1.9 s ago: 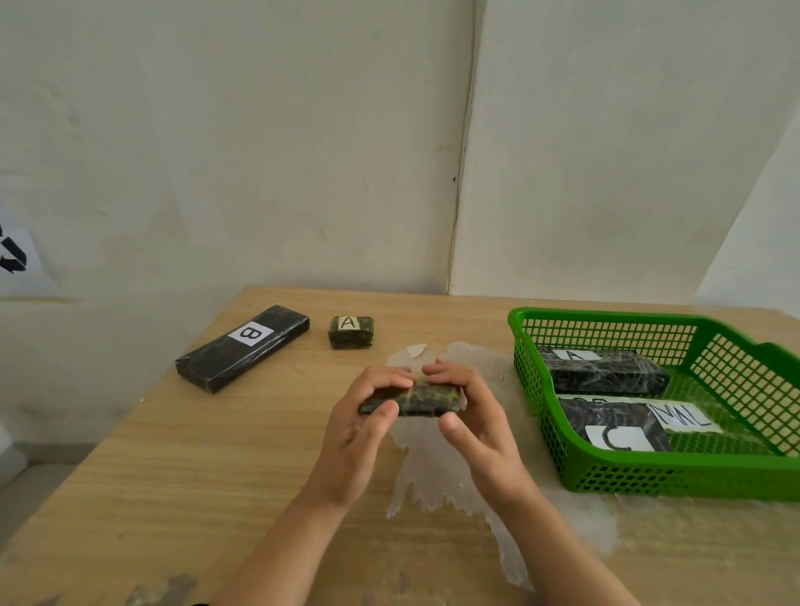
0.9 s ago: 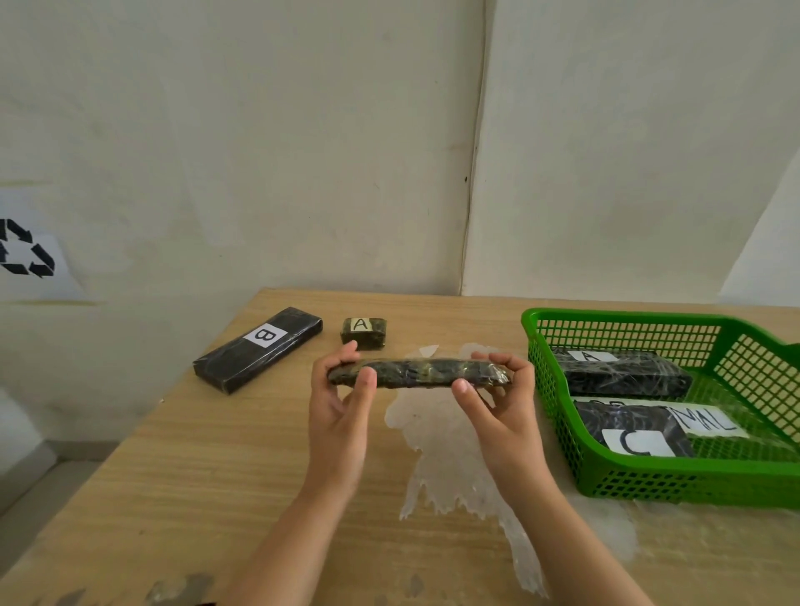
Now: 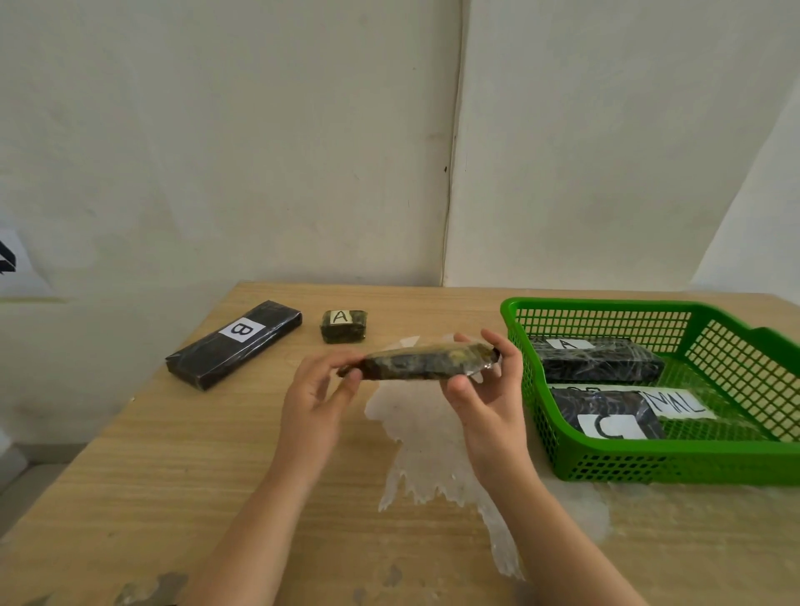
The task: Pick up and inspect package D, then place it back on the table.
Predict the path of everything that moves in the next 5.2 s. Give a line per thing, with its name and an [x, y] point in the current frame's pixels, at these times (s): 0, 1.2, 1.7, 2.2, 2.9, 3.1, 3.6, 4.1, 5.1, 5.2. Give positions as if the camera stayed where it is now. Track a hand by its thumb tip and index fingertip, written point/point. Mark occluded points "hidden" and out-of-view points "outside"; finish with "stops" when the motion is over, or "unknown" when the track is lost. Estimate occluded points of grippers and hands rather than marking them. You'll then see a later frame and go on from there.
flat green wrapped package labeled D: [419, 362] [393, 362] [398, 380] [369, 360] [396, 353] [401, 352] [411, 341] [387, 366] [404, 333] [408, 335]
left hand: [366, 370]/[367, 356] [318, 358]/[354, 343] [384, 394]/[387, 364] [343, 356]/[336, 334] [313, 348]/[358, 337] [334, 348]/[368, 339] [407, 396]/[417, 372] [330, 350]/[336, 347] [375, 338]/[355, 324] [377, 340]/[364, 330]
right hand: [440, 381]/[470, 335] [449, 365]/[438, 358] [459, 360]/[450, 341] [430, 379]/[431, 372] [456, 364]/[465, 345] [455, 358]/[477, 332] [419, 381]/[419, 355] [464, 358]/[450, 356] [424, 360]/[433, 332] [431, 360]/[441, 334]

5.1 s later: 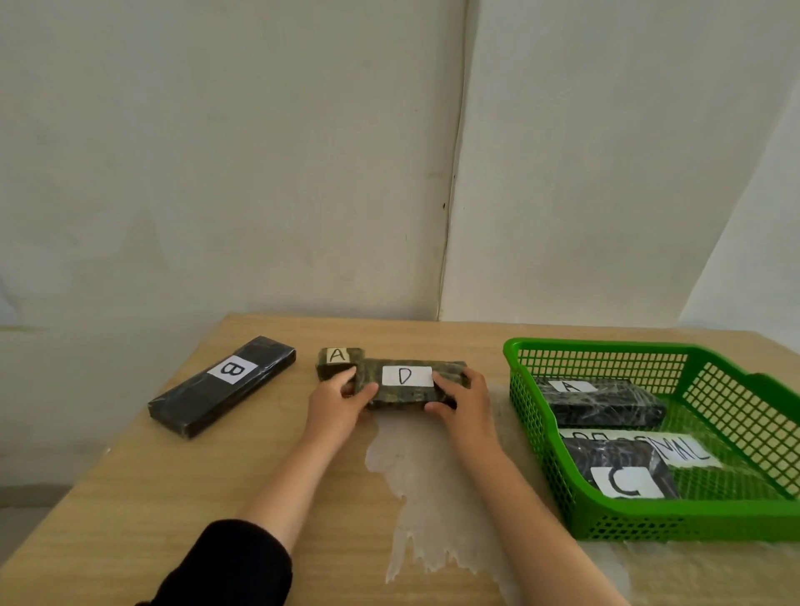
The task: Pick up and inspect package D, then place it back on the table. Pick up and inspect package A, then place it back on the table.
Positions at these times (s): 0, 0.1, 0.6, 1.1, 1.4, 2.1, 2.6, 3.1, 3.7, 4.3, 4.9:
small green wrapped package labeled A: [340, 362] [340, 362] [339, 362] [312, 379] [368, 423] [414, 457] [405, 476] [417, 470] [417, 478] [411, 475] [408, 467]
left hand: [376, 381]/[354, 364] [377, 383]/[363, 371] [341, 376]/[317, 352] [319, 392]/[287, 373] [367, 447]/[341, 394] [396, 465]/[381, 415] [397, 494]/[390, 437] [397, 470]/[402, 437] [422, 503]/[401, 439] [403, 492]/[394, 456] [406, 491]/[396, 435]
right hand: [426, 404]/[435, 374] [433, 404]/[442, 375] [441, 395]/[446, 365] [445, 401]/[440, 377] [445, 413]/[435, 391] [432, 452]/[432, 414] [422, 464]/[423, 444] [436, 465]/[438, 428] [424, 498]/[431, 436] [426, 489]/[417, 449] [428, 470]/[416, 440]

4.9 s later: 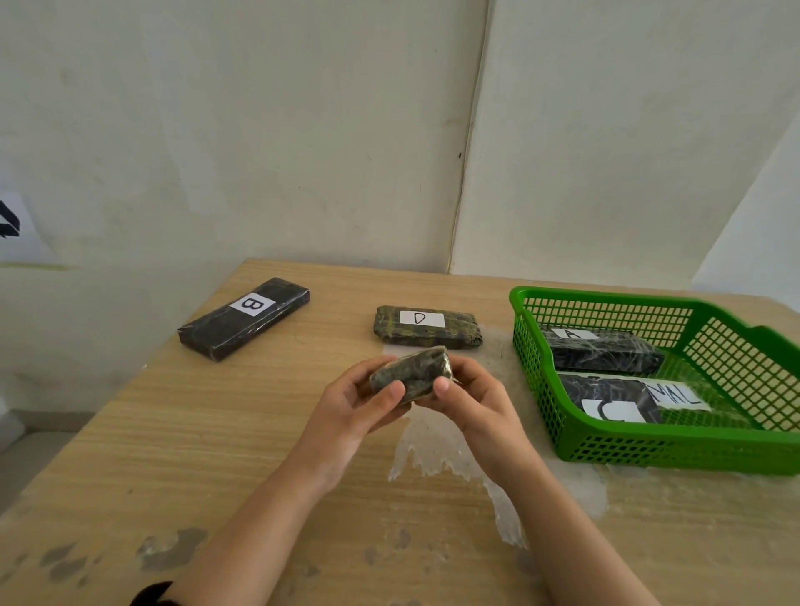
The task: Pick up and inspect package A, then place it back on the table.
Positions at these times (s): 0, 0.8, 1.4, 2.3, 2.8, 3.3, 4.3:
small green wrapped package labeled A: [411, 375] [422, 373] [408, 392] [414, 379] [406, 372] [401, 380] [409, 379]
left hand: [409, 391]/[402, 355] [411, 386]/[396, 340] [413, 392]/[407, 362] [403, 388]/[396, 363] [390, 384]/[387, 350] [405, 390]/[394, 353] [382, 379]/[391, 368]
right hand: [429, 379]/[421, 361] [434, 388]/[435, 349] [402, 422]/[410, 350] [430, 381]/[432, 358] [427, 381]/[429, 360] [423, 377]/[402, 364] [427, 381]/[428, 343]

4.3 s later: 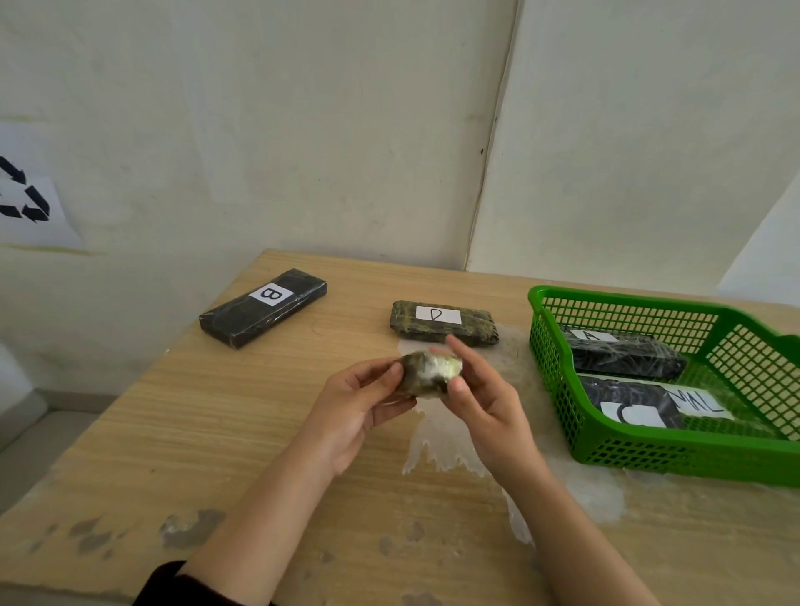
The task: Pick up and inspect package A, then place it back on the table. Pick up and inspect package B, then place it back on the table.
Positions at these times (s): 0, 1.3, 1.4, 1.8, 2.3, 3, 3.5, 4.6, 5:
small green wrapped package labeled A: [428, 374] [432, 352] [438, 336] [438, 346] [440, 343] [440, 334] stops
long black package labeled B: [264, 306] [264, 306] [264, 306] [264, 306] [264, 306] [277, 321] [344, 322] [411, 354] [415, 349]
left hand: [400, 373]/[409, 363] [420, 332]/[422, 335] [435, 338]/[427, 317] [430, 344]/[416, 333] [388, 315]/[382, 303] [290, 348]/[242, 338] [329, 364]/[331, 346] [356, 314]/[352, 315] [358, 331]/[342, 299]
right hand: [445, 376]/[447, 338] [430, 376]/[438, 331] [435, 358]/[443, 311] [437, 359]/[455, 329] [442, 359]/[473, 320] [360, 371]/[367, 344] [351, 374]/[354, 355] [460, 340]/[475, 339] [467, 342]/[479, 330]

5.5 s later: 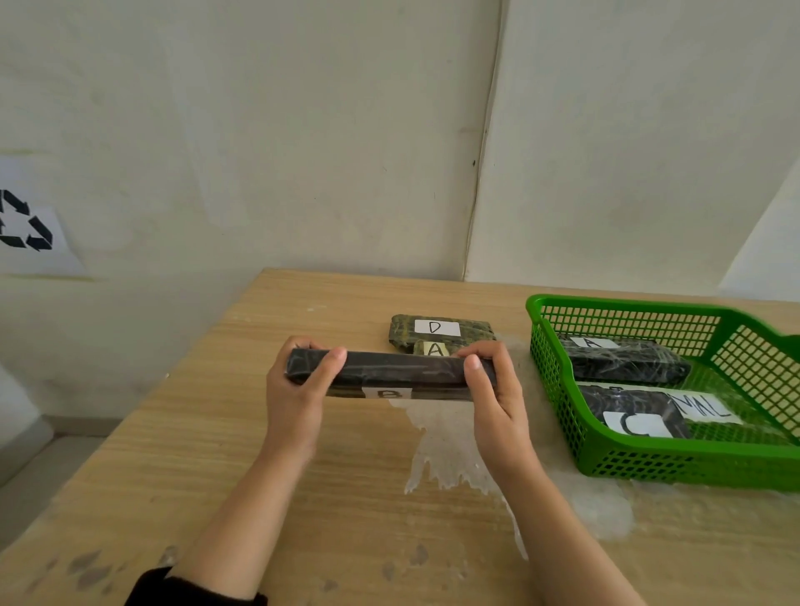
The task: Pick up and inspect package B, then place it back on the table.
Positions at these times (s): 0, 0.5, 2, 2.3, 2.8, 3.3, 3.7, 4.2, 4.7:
long black package labeled B: [391, 375] [392, 375] [389, 357] [397, 360] [392, 376] [400, 359] [389, 378] [401, 360] [393, 362]
left hand: [344, 353]/[330, 360] [315, 333]/[306, 312] [330, 346]/[317, 320] [340, 348]/[340, 340] [343, 340]/[331, 345] [338, 342]/[335, 334] [401, 370]/[396, 332] [421, 393]/[408, 352] [392, 374]/[386, 361]
right hand: [466, 357]/[453, 364] [428, 398]/[465, 328] [444, 380]/[453, 341] [457, 370]/[454, 350] [436, 381]/[455, 354] [453, 372]/[457, 349] [410, 402]/[427, 366] [443, 387]/[445, 359] [426, 385]/[425, 351]

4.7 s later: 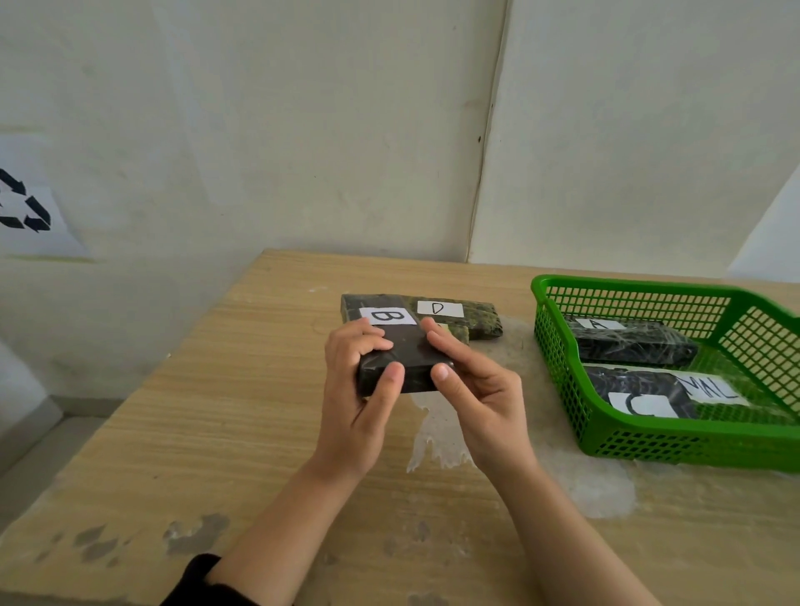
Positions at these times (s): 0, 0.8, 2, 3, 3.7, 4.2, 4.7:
long black package labeled B: [395, 340] [414, 345] [387, 338] [405, 330] [435, 341] [426, 362] [444, 383]
left hand: [394, 352]/[388, 340] [315, 317]/[348, 318] [345, 336]/[313, 315] [403, 366]/[401, 344] [343, 329]/[353, 337] [369, 352]/[358, 350] [380, 402]/[368, 355]
right hand: [428, 363]/[428, 330] [455, 343]/[480, 315] [488, 322]/[451, 317] [456, 339]/[438, 329] [499, 329]/[499, 304] [472, 380]/[495, 358] [471, 405]/[513, 358]

